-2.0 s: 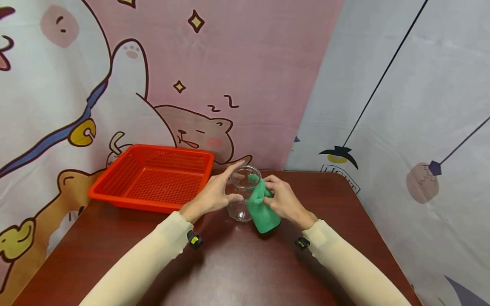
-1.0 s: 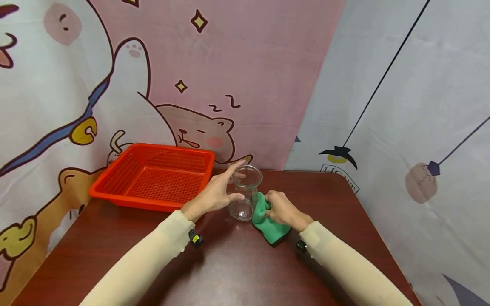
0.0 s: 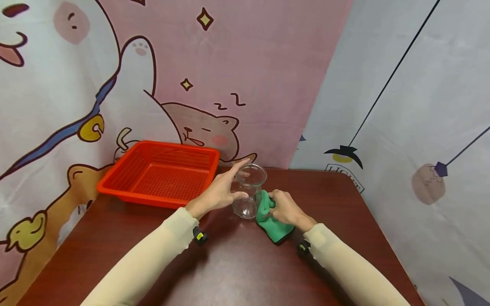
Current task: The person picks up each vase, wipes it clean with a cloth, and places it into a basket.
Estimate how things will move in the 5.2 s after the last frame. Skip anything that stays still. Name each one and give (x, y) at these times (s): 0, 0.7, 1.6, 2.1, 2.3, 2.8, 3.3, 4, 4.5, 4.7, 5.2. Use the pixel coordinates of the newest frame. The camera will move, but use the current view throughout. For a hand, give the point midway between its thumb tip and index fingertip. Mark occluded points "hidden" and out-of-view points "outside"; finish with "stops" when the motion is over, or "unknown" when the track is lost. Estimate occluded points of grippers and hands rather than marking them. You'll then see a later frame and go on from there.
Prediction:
green cloth: (272, 219) (270, 212) (266, 199) (265, 198) (264, 198) (265, 199) (265, 202) (267, 212) (270, 217) stops
right hand: (269, 209) (268, 198) (270, 182) (269, 184) (268, 185) (269, 186) (269, 190) (268, 201) (270, 208) (273, 211) (268, 212)

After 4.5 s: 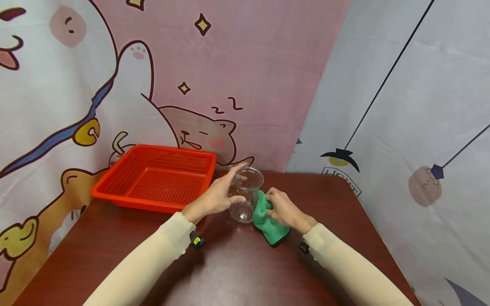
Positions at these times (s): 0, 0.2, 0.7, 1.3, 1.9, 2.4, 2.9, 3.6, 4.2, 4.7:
green cloth: (268, 221) (269, 222) (269, 223) (270, 223) (268, 215) (265, 205) (263, 201) (261, 198) (264, 208) (269, 216)
right hand: (268, 211) (271, 214) (266, 216) (266, 211) (267, 199) (266, 189) (265, 185) (262, 184) (264, 194) (265, 204)

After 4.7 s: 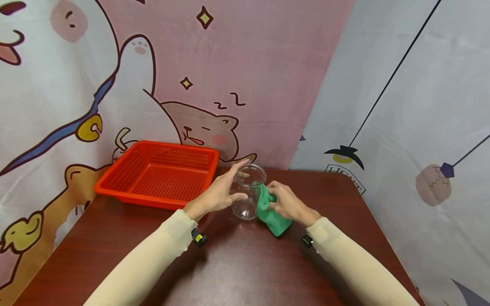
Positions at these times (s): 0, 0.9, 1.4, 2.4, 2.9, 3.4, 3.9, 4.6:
green cloth: (271, 213) (273, 219) (271, 219) (269, 207) (270, 197) stops
right hand: (267, 202) (268, 211) (263, 208) (267, 190) (271, 180) stops

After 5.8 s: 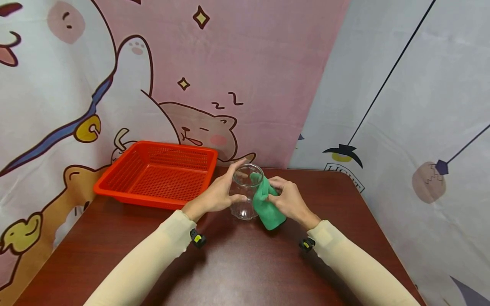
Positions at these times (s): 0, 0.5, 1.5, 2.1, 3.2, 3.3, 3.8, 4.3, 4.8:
green cloth: (267, 206) (269, 212) (270, 219) (270, 220) (271, 218) (271, 218) (270, 215) (270, 213) (269, 211)
right hand: (267, 191) (266, 199) (269, 209) (271, 211) (269, 203) (269, 203) (268, 200) (267, 197) (267, 195)

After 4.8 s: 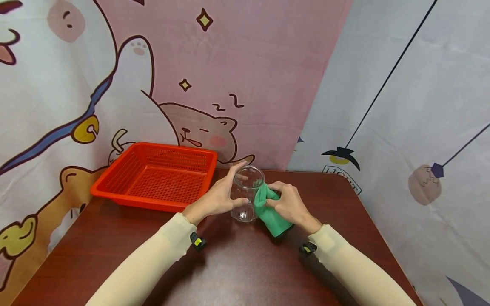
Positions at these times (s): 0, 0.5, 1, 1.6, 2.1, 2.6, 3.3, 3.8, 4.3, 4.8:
green cloth: (269, 212) (269, 210) (270, 206) (273, 204) (278, 203) (277, 205) (277, 206) (276, 205) (272, 207) (267, 209)
right hand: (268, 196) (268, 194) (269, 190) (274, 188) (280, 187) (278, 190) (279, 190) (277, 190) (270, 189) (267, 193)

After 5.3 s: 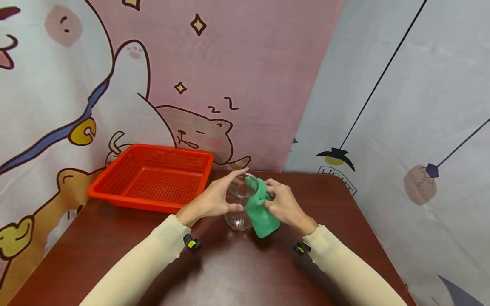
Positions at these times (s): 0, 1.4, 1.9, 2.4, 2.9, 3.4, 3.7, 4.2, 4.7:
green cloth: (261, 212) (265, 228) (264, 224) (263, 220) (261, 216) (259, 212) stops
right hand: (261, 198) (267, 218) (261, 210) (261, 205) (260, 202) (259, 194) stops

